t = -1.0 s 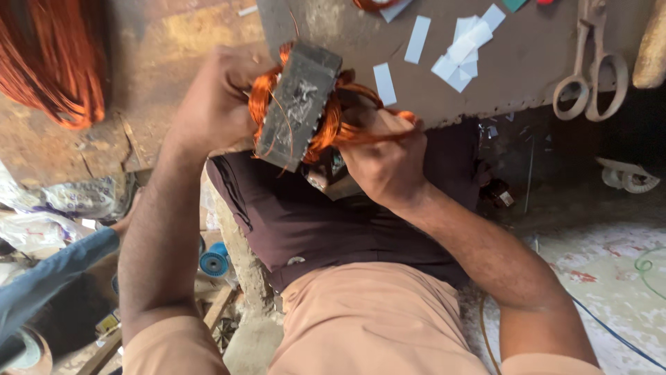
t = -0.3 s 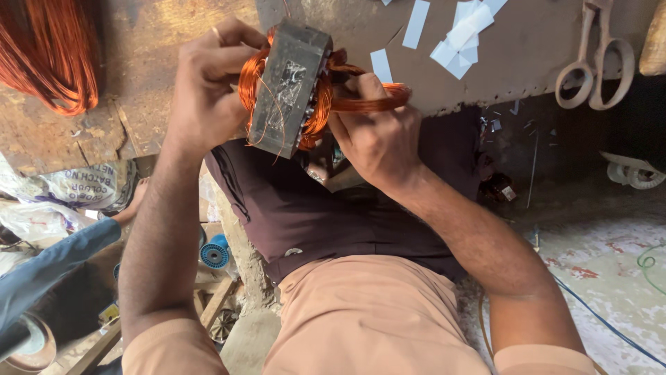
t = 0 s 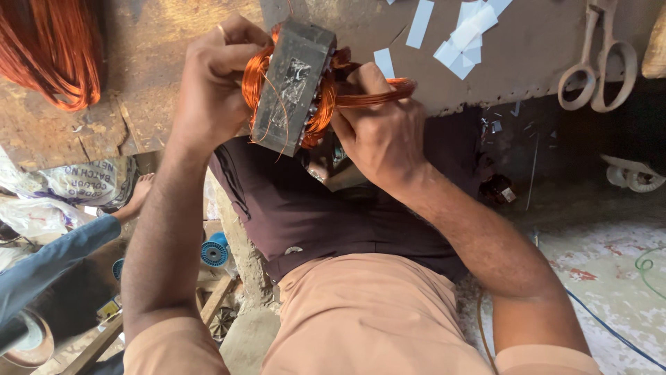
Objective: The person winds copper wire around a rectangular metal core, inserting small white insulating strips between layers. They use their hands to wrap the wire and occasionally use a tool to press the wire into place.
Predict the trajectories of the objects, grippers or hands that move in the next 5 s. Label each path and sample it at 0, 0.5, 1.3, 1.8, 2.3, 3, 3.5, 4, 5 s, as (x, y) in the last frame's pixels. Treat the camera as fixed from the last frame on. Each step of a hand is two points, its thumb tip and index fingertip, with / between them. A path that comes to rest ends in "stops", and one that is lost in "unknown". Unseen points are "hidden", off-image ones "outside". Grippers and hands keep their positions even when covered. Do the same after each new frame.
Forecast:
left hand: (284, 75)/(282, 63) (254, 51)/(246, 53) (251, 75)/(263, 42) (249, 69)/(256, 46) (256, 96)/(265, 61) (244, 68)/(247, 44) (256, 74)/(250, 34) (248, 65)/(260, 31) (243, 69)/(268, 47)
right hand: (335, 108)/(344, 106) (334, 107)/(336, 97) (336, 98)/(359, 111) (327, 93)/(331, 87) (337, 86)/(346, 68) (323, 136)/(328, 113) (336, 117)/(326, 116) (368, 113)/(391, 102) (343, 105)/(345, 85)

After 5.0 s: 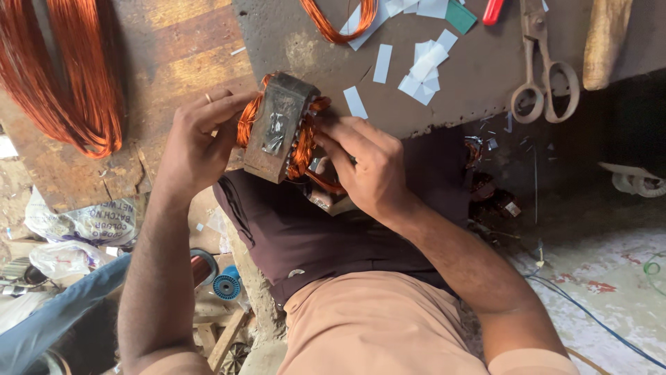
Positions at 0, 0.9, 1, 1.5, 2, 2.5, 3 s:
left hand: (236, 115)/(256, 96) (240, 136)/(270, 116) (241, 135)/(274, 116) (240, 137)/(275, 117) (247, 137)/(269, 111) (252, 137)/(273, 116) (268, 135)/(274, 128)
right hand: (323, 140)/(322, 123) (336, 143)/(334, 131) (337, 144)/(337, 131) (337, 137)/(338, 128) (355, 154)/(357, 147) (326, 152)/(323, 142) (321, 151)/(320, 139)

